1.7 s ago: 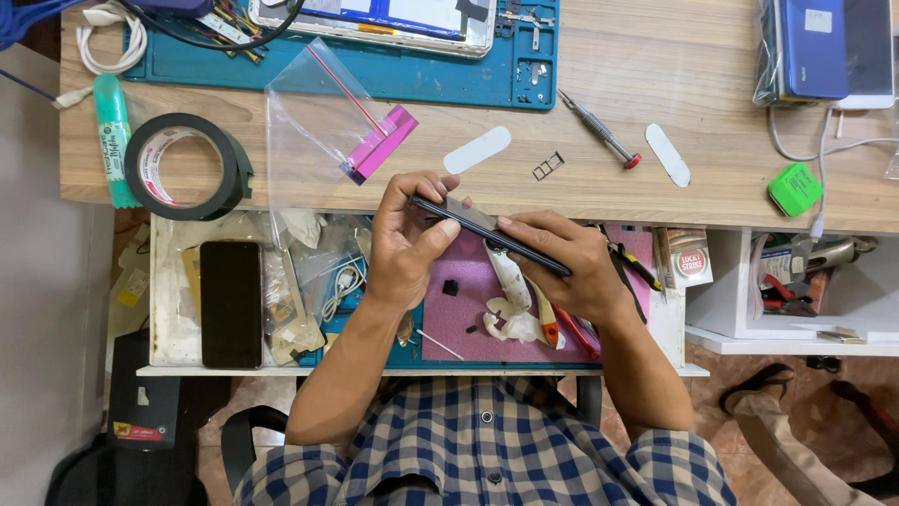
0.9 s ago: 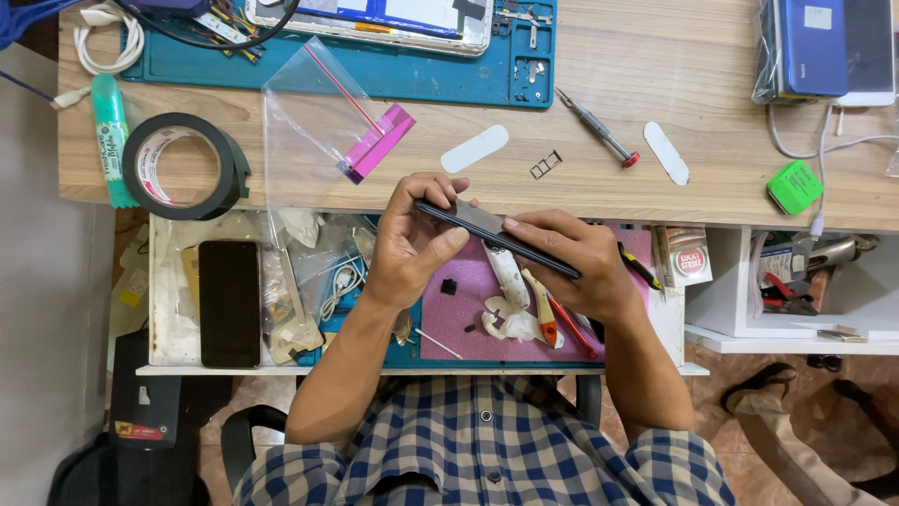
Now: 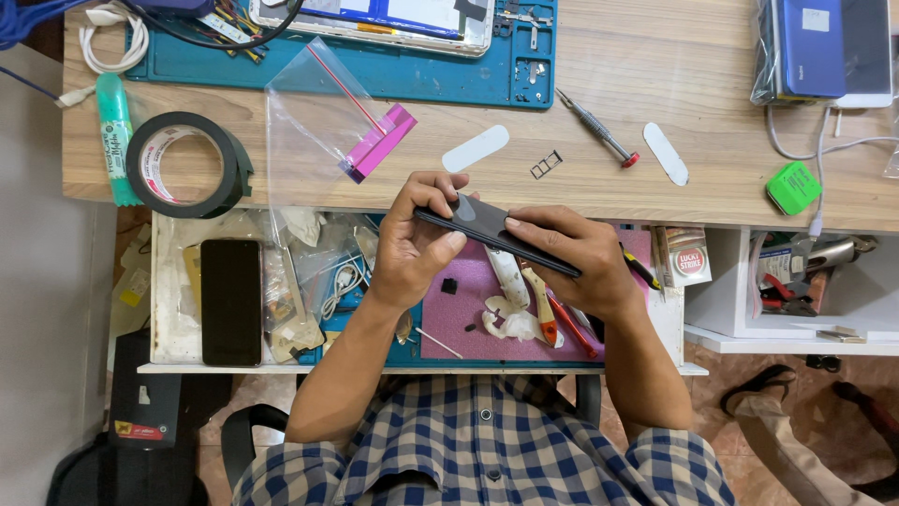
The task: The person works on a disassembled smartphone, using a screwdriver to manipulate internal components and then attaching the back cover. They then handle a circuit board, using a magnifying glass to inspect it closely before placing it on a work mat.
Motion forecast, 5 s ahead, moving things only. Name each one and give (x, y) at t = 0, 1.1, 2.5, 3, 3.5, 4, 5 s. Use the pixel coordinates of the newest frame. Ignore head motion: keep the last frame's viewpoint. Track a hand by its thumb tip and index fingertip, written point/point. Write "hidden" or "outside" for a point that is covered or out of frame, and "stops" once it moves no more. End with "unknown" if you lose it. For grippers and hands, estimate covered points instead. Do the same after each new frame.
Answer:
black smartphone: (496, 238) (503, 237) (411, 183) (437, 194) (429, 194) (440, 199) (476, 183)
SIM card tray: (545, 164) (545, 164) (535, 187) (516, 214) (498, 225) hidden hidden
left hand: (465, 233)/(440, 221) (380, 218)/(451, 216) (413, 188)/(403, 174) (463, 202)/(422, 184) (458, 199)/(412, 182) (452, 208)/(431, 191) (482, 222)/(453, 184)
right hand: (523, 245)/(506, 226) (528, 247)/(512, 228) (530, 193)/(544, 175) (511, 221)/(530, 201) (489, 233)/(500, 221) (464, 273)/(491, 265) (480, 255)/(522, 185)

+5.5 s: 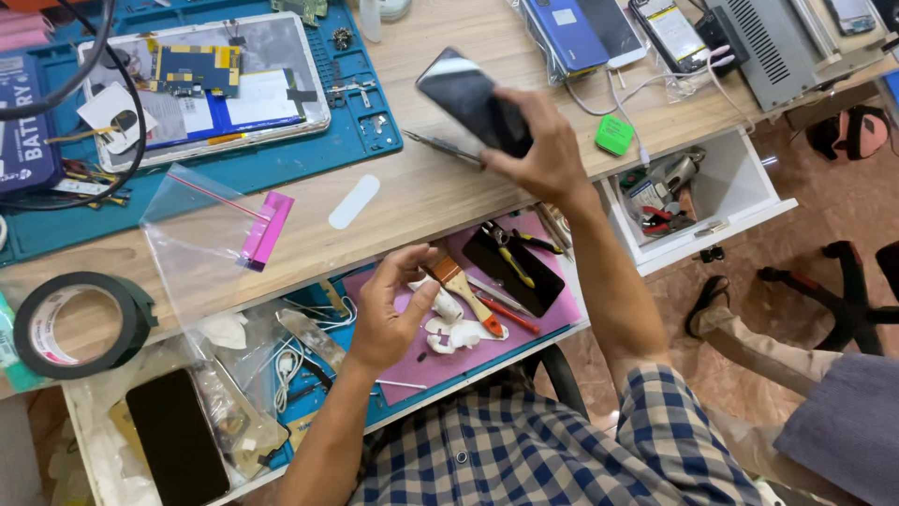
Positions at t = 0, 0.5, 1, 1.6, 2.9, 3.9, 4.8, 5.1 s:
black smartphone: (475, 103) (483, 45) (486, 67) stops
red-capped precision screwdriver: (444, 148) (444, 148) (444, 148) (442, 113) (472, 94) stops
opened white tablet with battery: (208, 89) (208, 89) (208, 89) (208, 89) (136, 140) (248, 110) (360, 201) (380, 214)
blue circuit board: (198, 70) (198, 70) (198, 70) (198, 70) (198, 70) (276, 67) (373, 188) (388, 207)
left hand: (434, 285)/(426, 247) (437, 285)/(436, 258) (442, 288)/(441, 263) (444, 294)/(443, 267) (391, 271)/(348, 241) (388, 271)/(347, 242) (287, 263)/(260, 232) (299, 268)/(273, 242)
right hand: (482, 158)/(493, 97) (474, 78)/(498, 45) (471, 90)/(484, 69) (447, 125)/(451, 112) (266, 79)/(290, 58) (358, 77)/(370, 51) (455, 182)/(464, 150) (461, 207)/(470, 176)

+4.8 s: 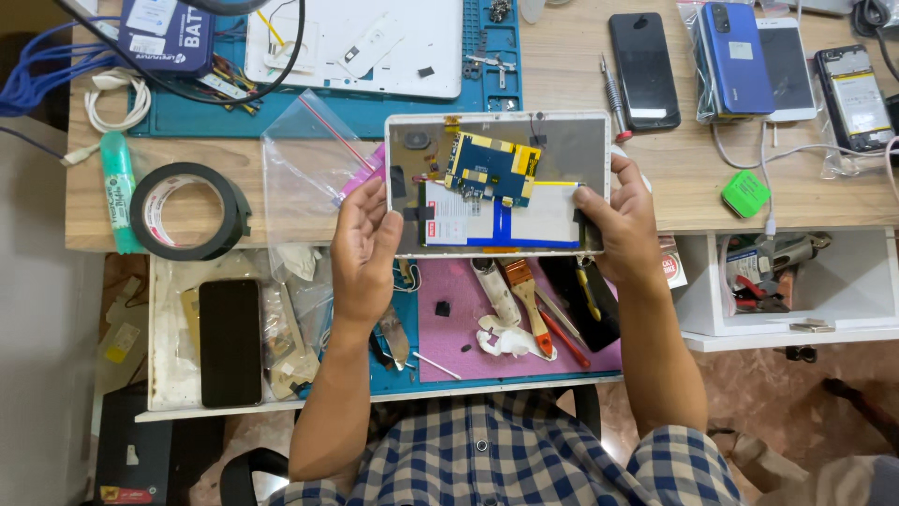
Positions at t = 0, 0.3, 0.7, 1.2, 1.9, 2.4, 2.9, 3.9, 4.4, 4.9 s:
opened white tablet with battery: (497, 184) (497, 205) (497, 219) (500, 220) (501, 213) stops
blue circuit board: (493, 169) (499, 190) (497, 202) (503, 202) (504, 197) (504, 194) (527, 182) (488, 227) (452, 208) (368, 164)
left hand: (392, 218)/(373, 178) (400, 225)/(380, 191) (405, 237)/(383, 198) (414, 238)/(397, 203) (441, 279)/(415, 228) (462, 262)/(435, 195) (463, 243)/(434, 187) (458, 228)/(455, 206) (421, 212)/(414, 192) (331, 183)/(325, 170)
right hand: (577, 189)/(595, 158) (569, 214)/(587, 185) (573, 225)/(591, 196) (572, 223)/(601, 190) (584, 215)/(623, 187) (512, 232)/(516, 181) (534, 222)/(543, 169) (560, 212)/(543, 193) (555, 207)/(550, 186) (547, 186)/(542, 176)

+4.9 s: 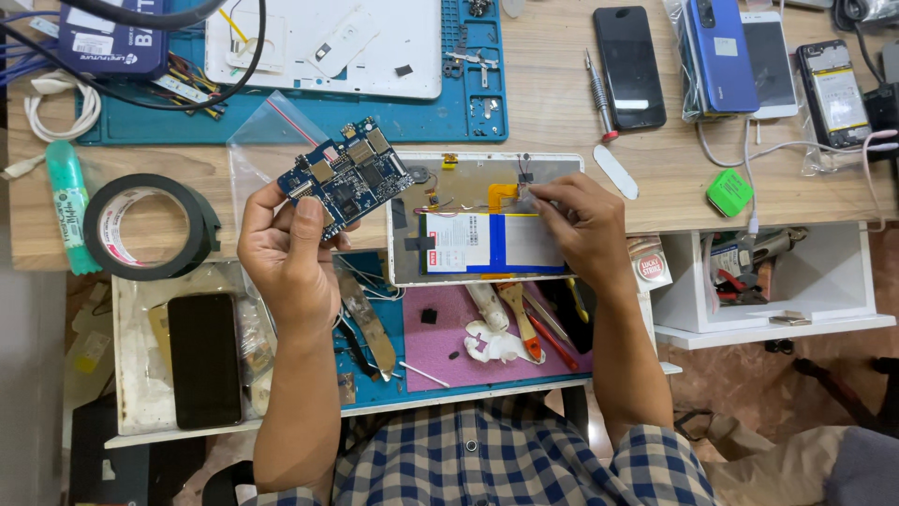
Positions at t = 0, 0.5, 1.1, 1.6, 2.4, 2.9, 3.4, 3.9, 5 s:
blue circuit board: (346, 177) (317, 176) (303, 178) (332, 182) (224, 172) (291, 172) (334, 180) (380, 188) (388, 191)
tiny component with orange flex cable: (431, 198) (431, 198) (430, 197) (429, 197) (380, 54) stops
left hand: (306, 202)/(299, 186) (278, 207)/(270, 192) (265, 210)/(257, 195) (295, 207)/(284, 192) (192, 218)/(189, 209) (253, 209)/(240, 200) (297, 204)/(287, 195) (345, 208)/(337, 194) (354, 211)/(347, 194)
right hand: (535, 194)/(529, 184) (456, 198)/(449, 194) (438, 198)/(429, 198) (439, 187)/(437, 186) (411, 26)/(403, 16) (475, 171)/(462, 162) (484, 206)/(481, 206) (530, 186)/(519, 176) (494, 196)/(498, 195)

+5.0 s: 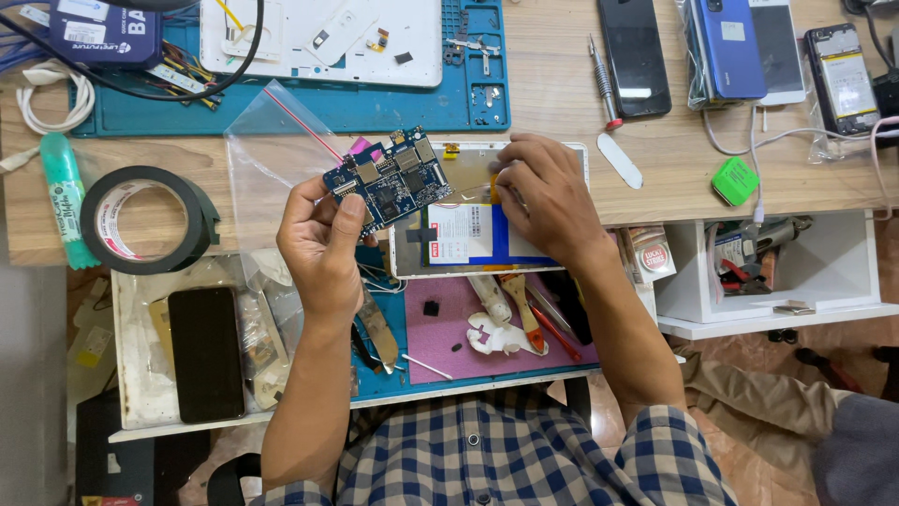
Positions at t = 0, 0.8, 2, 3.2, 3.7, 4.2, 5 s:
blue circuit board: (388, 180) (366, 175) (446, 207) (440, 196) (429, 184) stops
white handheld magnifier: (489, 295) (489, 295) (489, 295) (489, 295) (489, 295) (471, 293) (542, 202)
left hand: (354, 200)/(347, 184) (330, 196)/(324, 179) (414, 219)/(412, 200) (396, 211)/(399, 193) (381, 206)/(385, 189) stops
right hand: (496, 184)/(500, 184) (513, 149)/(498, 143) (424, 294)/(423, 274) (501, 258)/(501, 232) (518, 324)/(521, 313) (487, 312)/(490, 297) (548, 220)/(543, 167)

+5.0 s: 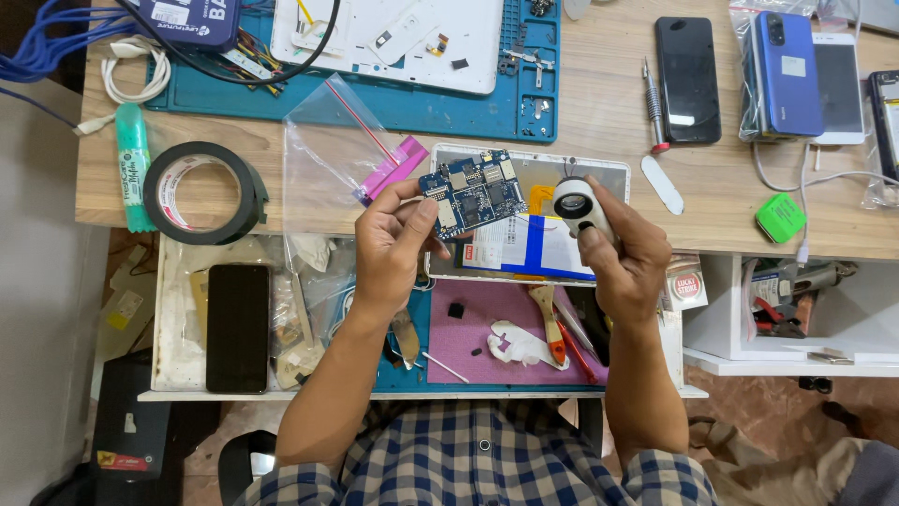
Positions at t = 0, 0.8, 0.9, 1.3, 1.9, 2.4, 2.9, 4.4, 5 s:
blue circuit board: (473, 193) (487, 201) (486, 202) (488, 203) (489, 204) (488, 203) (485, 200) (496, 220) (493, 217)
white handheld magnifier: (584, 216) (493, 263) (492, 265) (492, 266) (491, 267) (490, 267) (496, 266) (565, 260) (555, 267)
left hand: (431, 203)/(436, 187) (444, 214)/(450, 197) (444, 214)/(450, 197) (446, 215)/(453, 195) (446, 215)/(454, 195) (446, 215)/(452, 196) (439, 211)/(446, 192) (450, 221)/(459, 201) (451, 224)/(460, 200)
right hand: (590, 234)/(590, 182) (485, 279)/(496, 243) (486, 279)/(496, 243) (486, 280)/(496, 244) (485, 280)/(496, 244) (486, 281)/(496, 244) (492, 278)/(505, 242) (533, 250)/(560, 220) (528, 249)/(546, 231)

